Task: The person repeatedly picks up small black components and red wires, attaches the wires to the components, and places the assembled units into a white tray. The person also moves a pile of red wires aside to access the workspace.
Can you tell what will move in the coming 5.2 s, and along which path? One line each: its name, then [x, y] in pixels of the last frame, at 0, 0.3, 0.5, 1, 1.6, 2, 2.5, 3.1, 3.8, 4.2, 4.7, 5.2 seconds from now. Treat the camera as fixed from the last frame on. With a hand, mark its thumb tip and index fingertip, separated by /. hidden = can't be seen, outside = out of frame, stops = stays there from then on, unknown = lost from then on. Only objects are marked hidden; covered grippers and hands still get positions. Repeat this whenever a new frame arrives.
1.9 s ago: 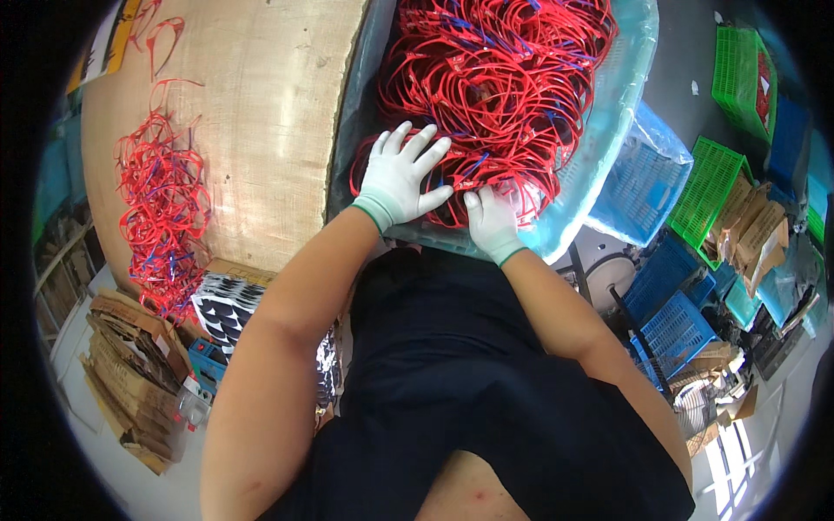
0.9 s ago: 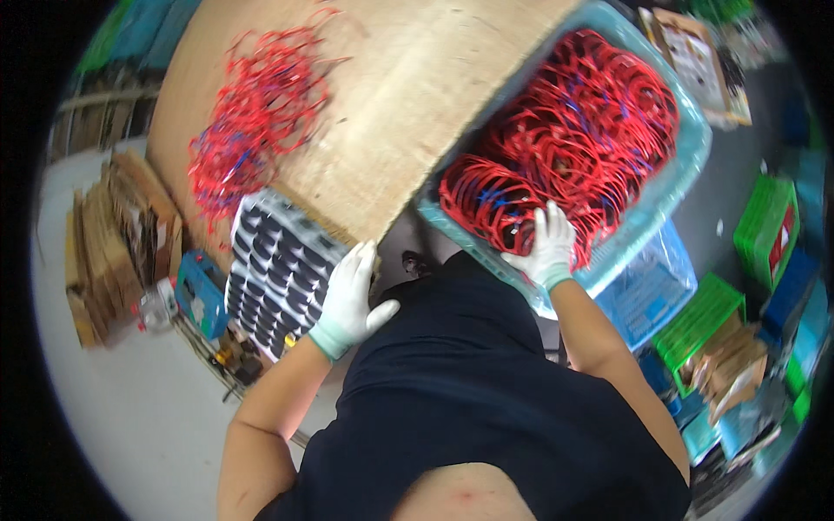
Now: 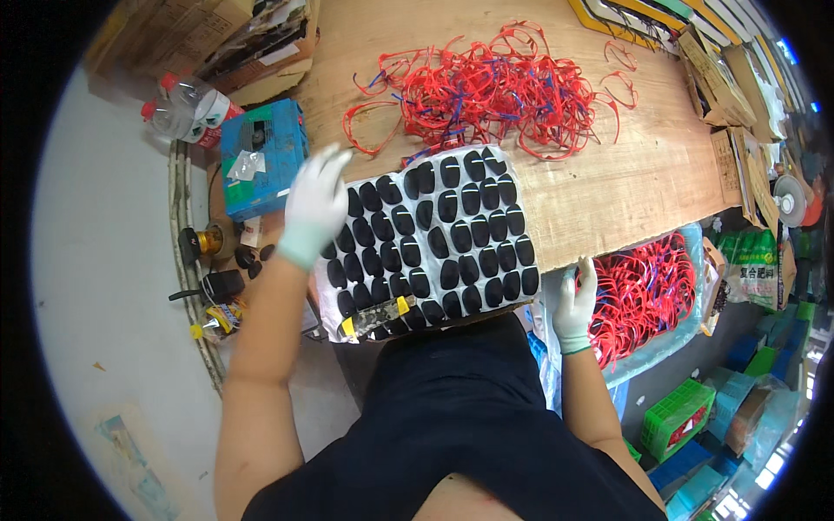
red sunglasses frame: [365, 128] [353, 124] [359, 128] [295, 311] [443, 341] [483, 344] [553, 353] [488, 347] [406, 369] [392, 359] [467, 297] [536, 262]
black sunglass lens: [426, 177] [426, 177] [426, 177] [441, 219] [468, 299] [489, 366] [558, 365] [489, 353] [404, 380] [384, 379] [482, 323] [549, 298]
black sunglass lens: [412, 184] [412, 184] [412, 184] [412, 184] [412, 184] [412, 184] [412, 184] [412, 184] [412, 184] [412, 184] [409, 184] [445, 245]
left hand: [337, 181]/[342, 160] [348, 151]/[349, 147] [349, 131]/[341, 135] [253, 302]/[268, 284] [397, 357]/[417, 333] [447, 357]/[452, 344] [498, 367]/[505, 357] [442, 351]/[458, 345] [388, 375]/[401, 360] [396, 382]/[402, 361] [406, 202]/[384, 186] [429, 240]/[426, 232]
right hand: [566, 278]/[584, 257] [549, 232]/[556, 210] [473, 186]/[471, 174] [428, 193]/[430, 174] [432, 382]/[425, 354] [493, 348]/[490, 335] [551, 344]/[524, 351] [496, 344]/[481, 350] [408, 382]/[407, 378] [408, 371]/[402, 374] [497, 338]/[483, 318] [530, 305]/[517, 269]

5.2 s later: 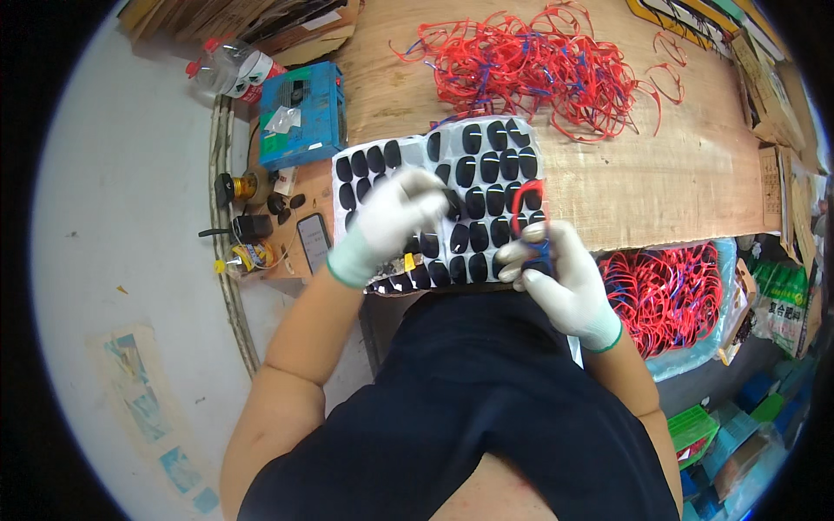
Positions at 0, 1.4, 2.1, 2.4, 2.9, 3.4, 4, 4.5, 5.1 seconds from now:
red sunglasses frame: [534, 232] [358, 307] [356, 310] [370, 309] [376, 305] [373, 327] [389, 343] [603, 194] [593, 201]
black sunglass lens: [451, 204] [358, 312] [361, 317] [379, 321] [380, 307] [376, 330] [395, 350] [596, 189] hidden
left hand: [437, 198]/[437, 190] [350, 300]/[363, 303] [345, 305]/[367, 310] [362, 322]/[389, 315] [382, 321]/[392, 324] [368, 327]/[382, 329] [381, 345]/[400, 339] [424, 195]/[427, 181] [479, 103]/[427, 45]
right hand: [526, 276]/[517, 236] [373, 331]/[373, 326] [381, 332]/[380, 329] [394, 338]/[393, 330] [386, 334]/[392, 330] [383, 348]/[392, 343] [412, 384]/[397, 355] [589, 211]/[594, 198] [595, 88]/[625, 74]

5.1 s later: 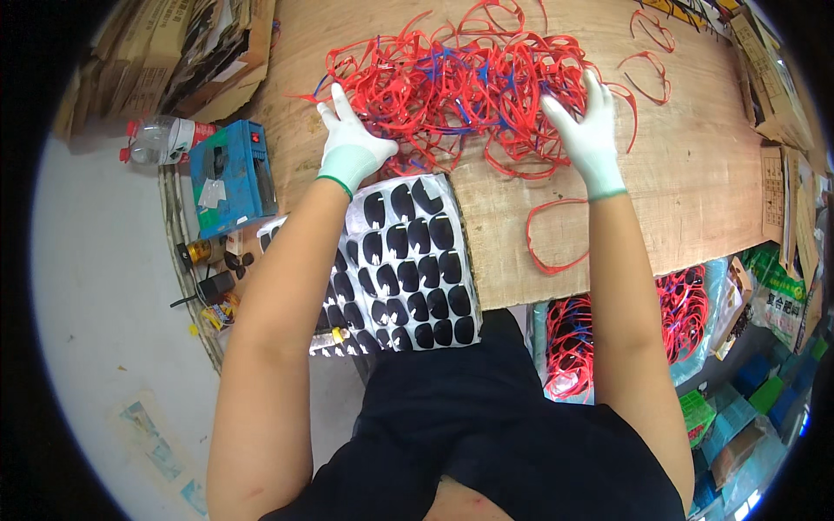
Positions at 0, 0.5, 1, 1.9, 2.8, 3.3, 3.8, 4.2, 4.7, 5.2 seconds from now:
pile of red sunglasses frames: [459, 94] [417, 111] [417, 124] stops
red sunglasses frame: [649, 76] [649, 76] [649, 76] [646, 65] [694, 58] [655, 47] [641, 30] [622, 8] [579, 106] [565, 111]
red sunglasses frame: [654, 30] [654, 30] [654, 30] [654, 30] [652, 29] [606, 7] [606, 7] outside [559, 67] hidden
left hand: [396, 145]/[329, 86] [299, 157]/[311, 124] [308, 60]/[294, 47] [247, 269]/[256, 258] [299, 269]/[310, 259] [311, 270]/[321, 260] [307, 281]/[316, 270] [309, 287]/[319, 276] [311, 295]/[322, 281] [306, 312]/[316, 298]
right hand: [539, 107]/[586, 76] [474, 112]/[511, 96] [518, 161]/[544, 131] [649, 96]/[655, 97] [687, 61]/[680, 68] [663, 55]/[656, 60] [647, 34]/[641, 40] [656, 24]/[643, 24] [626, 129]/[607, 131] [581, 90]/[595, 99]

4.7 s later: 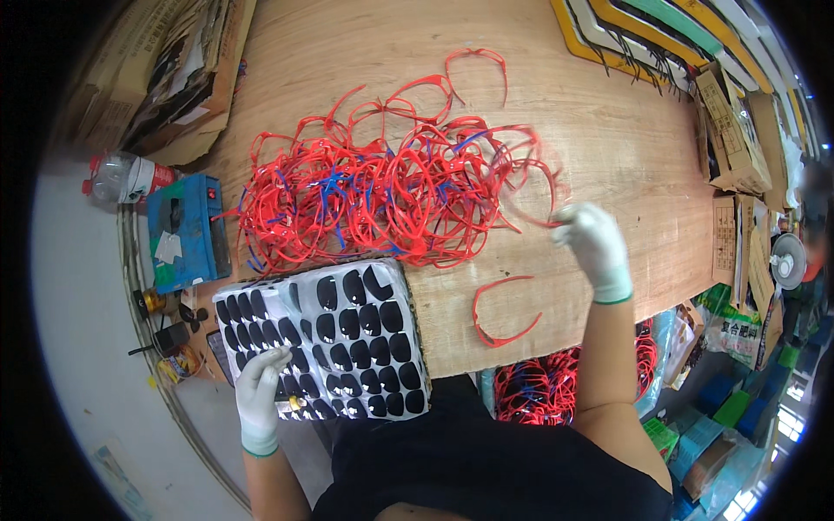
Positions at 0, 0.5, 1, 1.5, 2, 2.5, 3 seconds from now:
red sunglasses frame: [477, 69] [477, 69] [477, 69] [424, 48] [460, 150] stops
red sunglasses frame: [422, 95] [422, 95] [433, 92] [530, 31] [525, 201] [503, 244] [486, 244]
left hand: [269, 367]/[278, 352] [264, 381]/[272, 366] [267, 426]/[273, 411] [260, 412]/[266, 398] [261, 409]/[267, 394] [265, 415]/[270, 399] [271, 415]/[277, 399]
right hand: [578, 214]/[560, 214] [537, 171]/[550, 178] [449, 96]/[456, 91] [506, 57]/[502, 49] [528, 160]/[526, 151] [493, 223]/[506, 218] [478, 249]/[487, 250]

